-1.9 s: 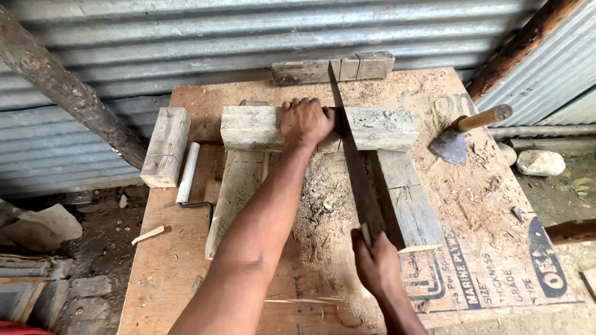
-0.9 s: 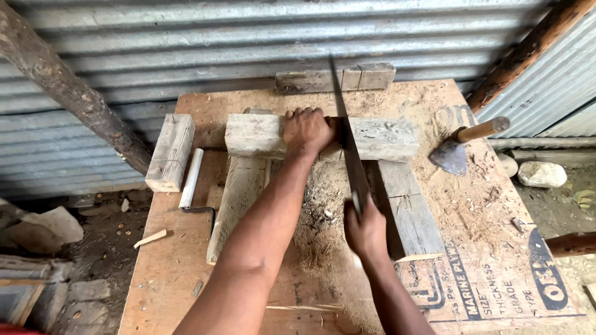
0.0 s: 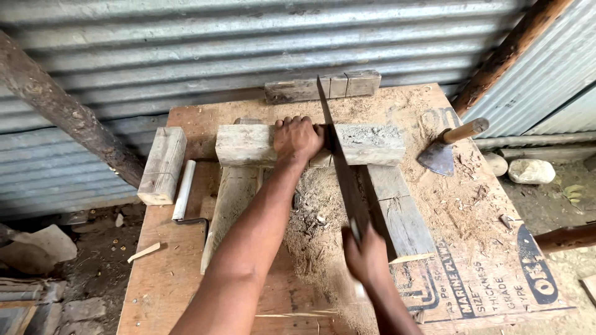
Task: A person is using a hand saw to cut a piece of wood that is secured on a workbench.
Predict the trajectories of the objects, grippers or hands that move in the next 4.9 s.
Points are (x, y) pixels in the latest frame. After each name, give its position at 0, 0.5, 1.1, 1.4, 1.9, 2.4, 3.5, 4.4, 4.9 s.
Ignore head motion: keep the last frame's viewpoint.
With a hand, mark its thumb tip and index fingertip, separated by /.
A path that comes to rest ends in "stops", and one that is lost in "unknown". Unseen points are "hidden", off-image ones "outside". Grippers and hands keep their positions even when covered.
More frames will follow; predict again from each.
hand saw: (347, 186) (348, 197) (348, 186) (341, 178) (343, 175) (342, 163) (341, 160) (344, 186) (344, 192)
left hand: (323, 127)/(308, 133) (323, 128)/(309, 134) (321, 126)/(308, 135) (320, 128)/(308, 138) (319, 126)/(307, 135) (310, 131)/(307, 137) (315, 129)/(307, 133) (324, 127)/(307, 139) (324, 127)/(307, 135)
right hand: (348, 227)/(347, 231) (349, 240)/(351, 241) (345, 224)/(349, 217) (341, 223)/(342, 210) (343, 217)/(338, 217) (340, 201)/(337, 206) (334, 208)/(335, 208) (345, 234)/(347, 233) (341, 237)/(342, 238)

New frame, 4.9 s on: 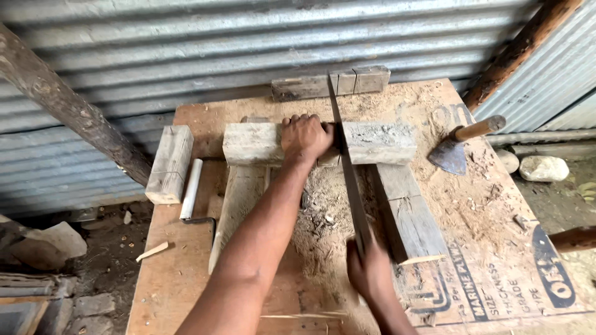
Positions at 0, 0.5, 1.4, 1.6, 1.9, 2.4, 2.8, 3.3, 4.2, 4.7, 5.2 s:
hand saw: (353, 191) (349, 174) (362, 187) (370, 194) (356, 170) (360, 178) (352, 164) stops
left hand: (332, 124)/(314, 133) (330, 125)/(315, 134) (341, 131)/(320, 132) (342, 129)/(323, 153) (334, 122)/(324, 132) (336, 132)/(325, 135) (334, 132)/(323, 136) (317, 130)/(299, 135) (312, 135)/(300, 136) (326, 130)/(317, 133) (326, 124)/(318, 136)
right hand: (350, 237)/(351, 237) (348, 221)/(352, 207) (362, 244)/(362, 251) (372, 251)/(371, 270) (352, 222)/(353, 228) (354, 229)/(358, 236) (350, 209)/(353, 220) (347, 213)/(357, 201) (359, 202)/(351, 223) (365, 207)/(356, 216) (357, 216)/(350, 221)

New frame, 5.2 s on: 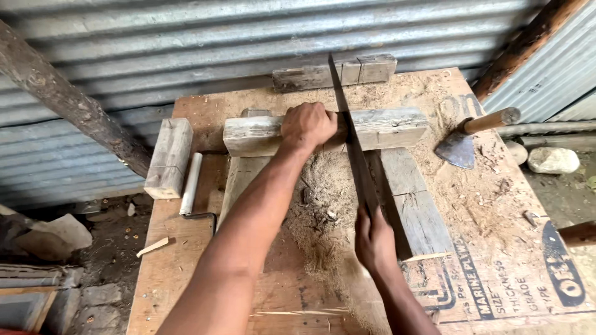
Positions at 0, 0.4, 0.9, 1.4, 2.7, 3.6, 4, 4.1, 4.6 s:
hand saw: (357, 158) (358, 140) (359, 148) (356, 157) (359, 175) (354, 144) (361, 165) (356, 145) (358, 154)
long weathered wooden beam with saw cuts: (325, 131) (328, 130) (327, 132) (327, 133) (326, 148) (323, 142) stops
left hand: (329, 116)/(321, 129) (329, 122)/(322, 127) (333, 117)/(322, 126) (334, 117)/(322, 129) (332, 130)/(319, 148) (329, 130)/(318, 127) stops
right hand: (361, 212)/(354, 217) (354, 185)/(354, 184) (357, 194)/(357, 192) (356, 208)/(352, 213) (360, 230)/(360, 249) (355, 193)/(353, 207) (365, 214)/(362, 227) (354, 192)/(354, 201) (359, 205)/(360, 210)

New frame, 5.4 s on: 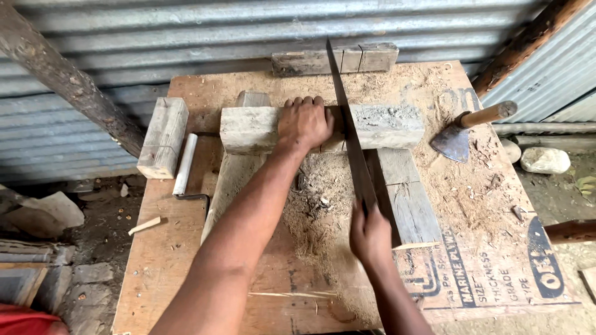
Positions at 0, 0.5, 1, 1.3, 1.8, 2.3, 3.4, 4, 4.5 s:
hand saw: (355, 151) (353, 136) (355, 136) (363, 178) (357, 160) (357, 144) (358, 143) (358, 149) (364, 167)
right hand: (359, 204)/(352, 220) (349, 185)/(349, 200) (353, 186)/(353, 200) (364, 230)/(363, 251) (362, 209)/(355, 223) (352, 195)/(352, 206) (361, 185)/(355, 200) (353, 191)/(351, 205) (362, 220)/(359, 237)

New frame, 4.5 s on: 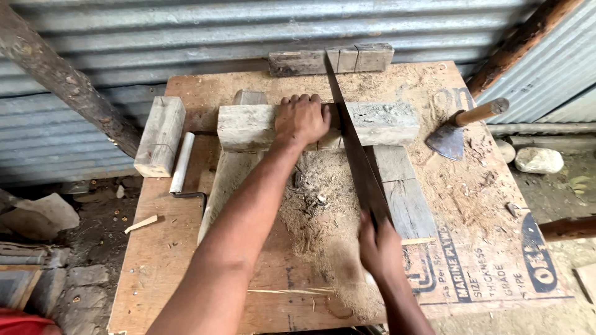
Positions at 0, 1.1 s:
right hand: (358, 218)/(356, 235) (369, 225)/(365, 249)

